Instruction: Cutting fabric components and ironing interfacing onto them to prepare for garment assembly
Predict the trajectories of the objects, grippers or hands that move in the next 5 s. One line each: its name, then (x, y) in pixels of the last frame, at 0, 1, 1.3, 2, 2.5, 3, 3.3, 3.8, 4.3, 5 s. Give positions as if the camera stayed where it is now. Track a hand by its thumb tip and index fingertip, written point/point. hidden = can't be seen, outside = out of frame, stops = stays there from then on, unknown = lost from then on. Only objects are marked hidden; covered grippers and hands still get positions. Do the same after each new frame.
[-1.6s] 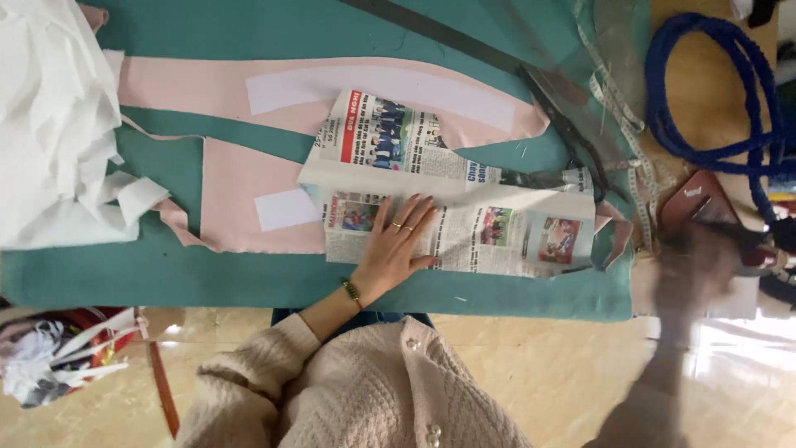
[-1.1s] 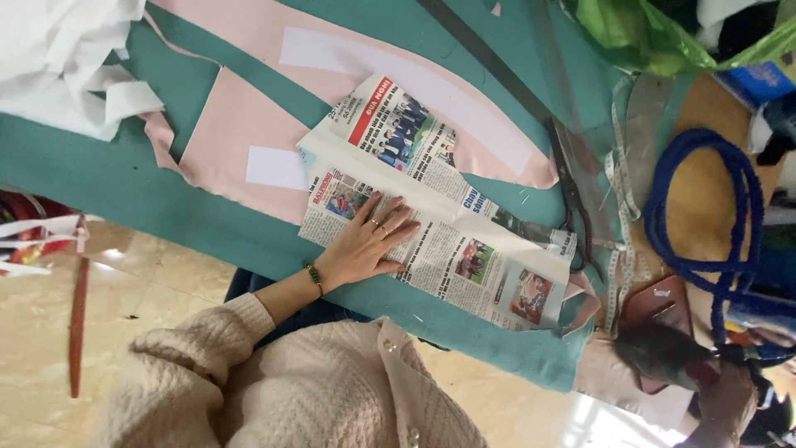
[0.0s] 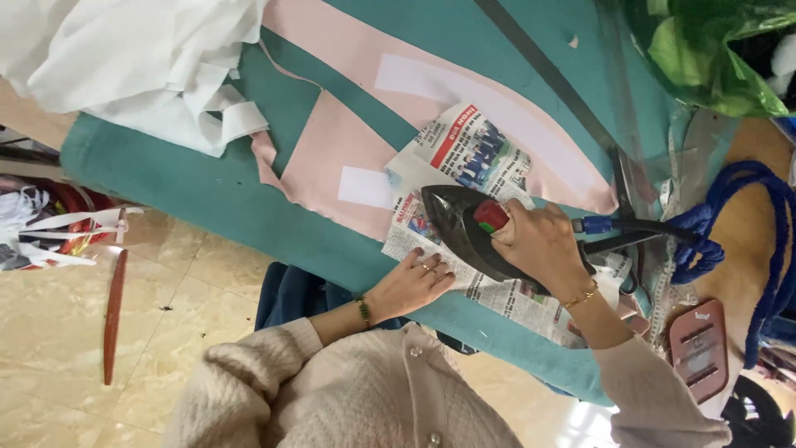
black steam iron with red handle: (495, 236) (467, 224) (468, 225) (500, 247) (536, 269) stops
cut newspaper sheet: (473, 180) (473, 180) (473, 180) (473, 180) (473, 180) (490, 206) (518, 217) (500, 207) (485, 196) (492, 212)
left hand: (451, 279)/(447, 279) (374, 242)/(372, 224) (375, 242)/(371, 227) (372, 239)/(371, 227) (387, 201)/(380, 179) (425, 170)/(410, 165) (474, 222)/(471, 212) (449, 187)/(450, 150) (514, 229)/(520, 226) (420, 129)/(410, 108)
right hand: (490, 237)/(509, 215) (463, 227)/(483, 206) (462, 228)/(482, 204) (501, 254)/(516, 231) (534, 275)/(556, 268) (536, 278)/(555, 261) (534, 279)/(553, 263) (531, 284)/(549, 271) (531, 289)/(548, 281) (527, 295)/(543, 268)

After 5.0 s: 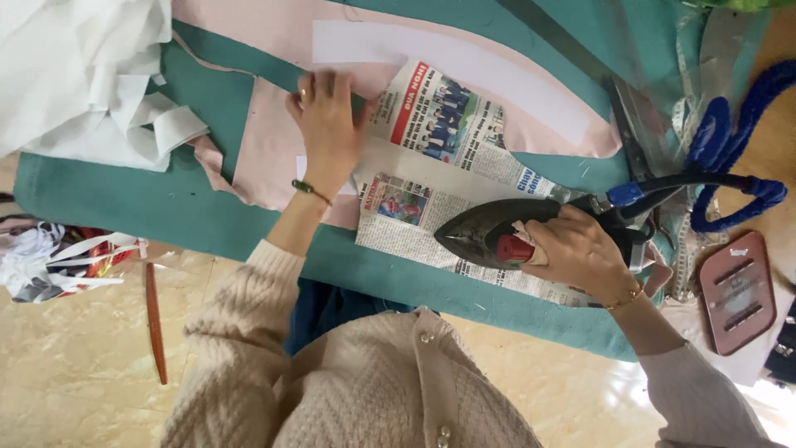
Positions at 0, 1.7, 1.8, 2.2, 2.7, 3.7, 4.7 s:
black steam iron with red handle: (516, 236) (619, 254) (573, 255) (539, 252) (546, 250) (588, 255) (559, 245)
cut newspaper sheet: (454, 180) (497, 234) (481, 229) (440, 187) (438, 190) (499, 178) (475, 174)
left hand: (368, 100)/(350, 78) (478, 285)/(485, 280) (464, 299)/(462, 258) (387, 230)/(374, 194) (367, 227)/(334, 180) (447, 153)/(438, 165) (400, 164)/(395, 149)
right hand: (516, 262)/(528, 231) (581, 242)/(572, 241) (531, 273)/(568, 269) (538, 267)/(553, 246) (541, 268)/(553, 243) (612, 268)/(627, 242) (566, 253)/(596, 233)

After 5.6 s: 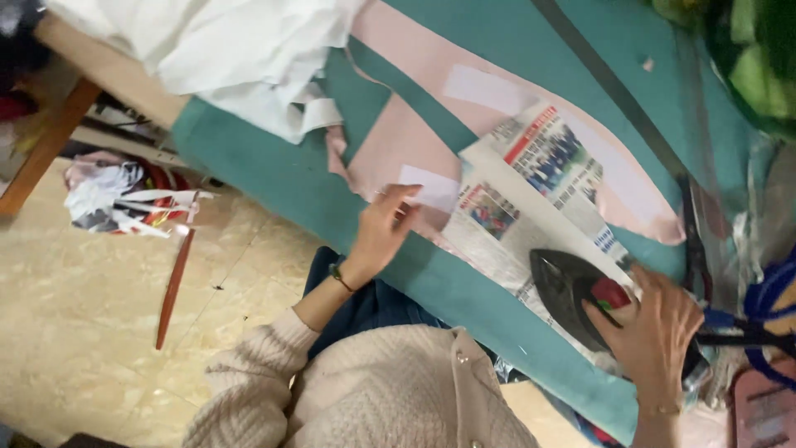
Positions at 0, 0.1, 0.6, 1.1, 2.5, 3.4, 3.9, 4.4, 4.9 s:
white interfacing scrap strip: (321, 115) (321, 115) (318, 134) (431, 247) (735, 175) stops
small white interfacing scrap: hidden hidden hidden hidden (712, 180) (631, 126) (692, 141) stops
left hand: (416, 208)/(419, 185) (366, 184)/(364, 172) (324, 179)/(317, 152) (428, 259)/(445, 239) (481, 66)/(486, 46) (465, 46)/(467, 42) (466, 18)/outside (496, 52)/(481, 22) (494, 44)/(485, 29)
right hand: (584, 304)/(632, 269) (568, 296)/(622, 269) (383, 236)/(389, 204) (459, 246)/(445, 223) (742, 191)/(768, 170) (636, 142)/(626, 135) (658, 164)/(671, 134) (629, 127)/(635, 122) (622, 133)/(634, 121)

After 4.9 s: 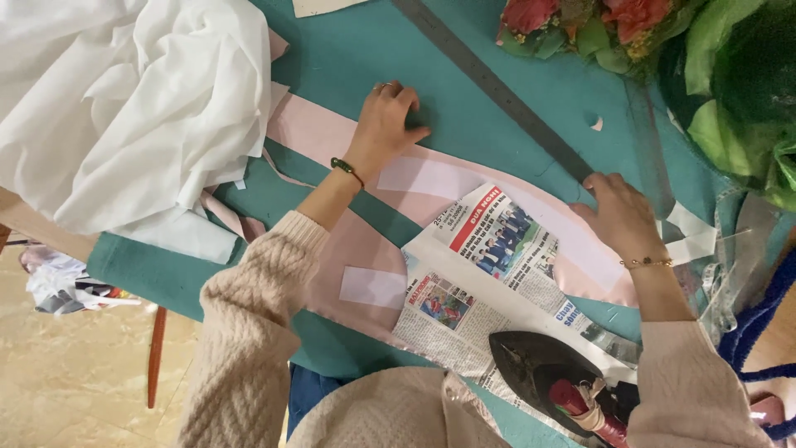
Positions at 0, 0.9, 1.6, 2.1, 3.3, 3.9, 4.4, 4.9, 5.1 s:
black steam iron with red handle: (560, 389) (560, 389) (560, 389) (560, 389) (560, 389) (558, 385) (552, 378) (560, 392) (555, 440)
cut newspaper sheet: (498, 292) (498, 292) (498, 292) (498, 292) (498, 292) (495, 301) (507, 309) (512, 315) (535, 344)
long pink fabric piece with white interfacing: (450, 182) (450, 182) (451, 180) (476, 152) (475, 140) (487, 154) stops
left hand: (426, 125)/(414, 113) (414, 115)/(413, 119) (360, 137)/(345, 131) (387, 93)/(383, 67) (388, 137)/(392, 109) (449, 239)/(434, 225) (450, 280)/(439, 256) (434, 315)/(421, 315) (461, 343)/(451, 352)
right hand: (574, 205)/(587, 188) (571, 210)/(583, 193) (573, 224)/(581, 225) (606, 196)/(612, 195) (524, 222)/(526, 201) (555, 427)/(564, 363) (561, 400)/(578, 396) (565, 421)/(572, 423) outside

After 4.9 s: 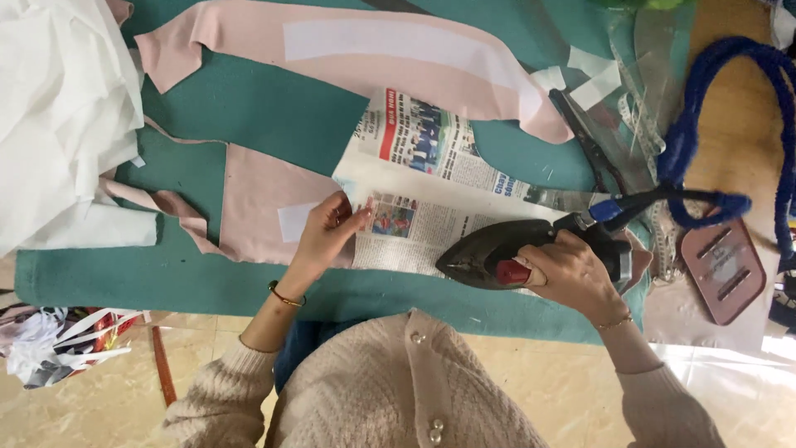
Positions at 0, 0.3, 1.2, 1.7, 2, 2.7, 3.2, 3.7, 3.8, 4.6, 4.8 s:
black steam iron with red handle: (522, 256) (534, 305) (546, 320) (481, 230) (415, 146) (354, 77) (352, 78) (353, 76) (354, 75) (388, 86) (411, 138)
cut newspaper sheet: (448, 195) (469, 207) (293, 83) (187, 8) outside outside (173, 16) stops
left hand: (365, 212)/(356, 219) (389, 219)/(387, 234) unknown
right hand: (516, 263)/(523, 263) (544, 306)/(547, 304) (561, 329)/(563, 314) (472, 240)/(493, 190) (388, 111)/(413, 90) (315, 21)/(352, 7) (313, 26)/(352, 8) (312, 27)/(350, 7) (313, 21)/(351, 5) (353, 31)/(385, 31) (387, 101)/(407, 94)

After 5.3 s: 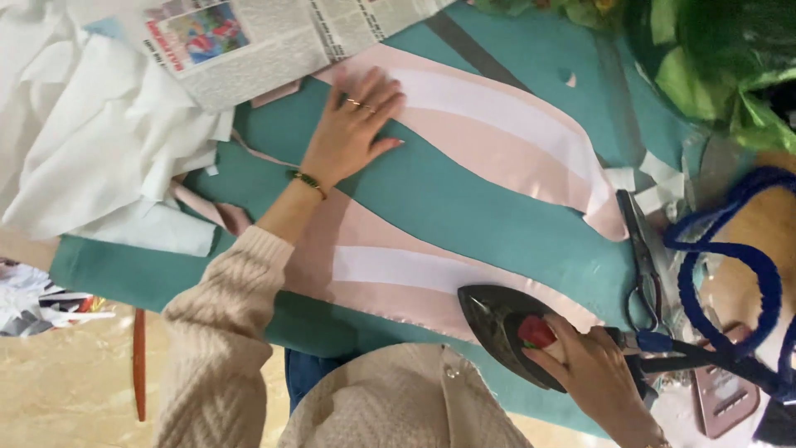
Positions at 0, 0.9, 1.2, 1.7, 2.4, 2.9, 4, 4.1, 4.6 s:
black steam iron with red handle: (529, 336) (555, 383) (559, 376) (599, 317) (575, 372) (614, 395) (602, 381) (581, 370) (564, 351)
cut newspaper sheet: (274, 37) (274, 37) (274, 37) (274, 37) (241, 25) (294, 58) (485, 272) (477, 265) (477, 265)
left hand: (402, 142)/(402, 97) (433, 317)/(442, 274) (397, 312)/(400, 267) (387, 312)/(383, 266) (337, 43)/(356, 7) (390, 75)/(427, 59) (461, 352)/(484, 351) (469, 355)/(486, 352) (464, 347)/(474, 340)
right hand: (532, 356)/(547, 320) (542, 418)/(557, 390) (546, 403)/(562, 378) (596, 340)/(627, 319) (583, 397)/(600, 359) (638, 415)/(662, 382) (605, 390)/(635, 368) (575, 374)/(603, 354) (556, 357)/(583, 339)

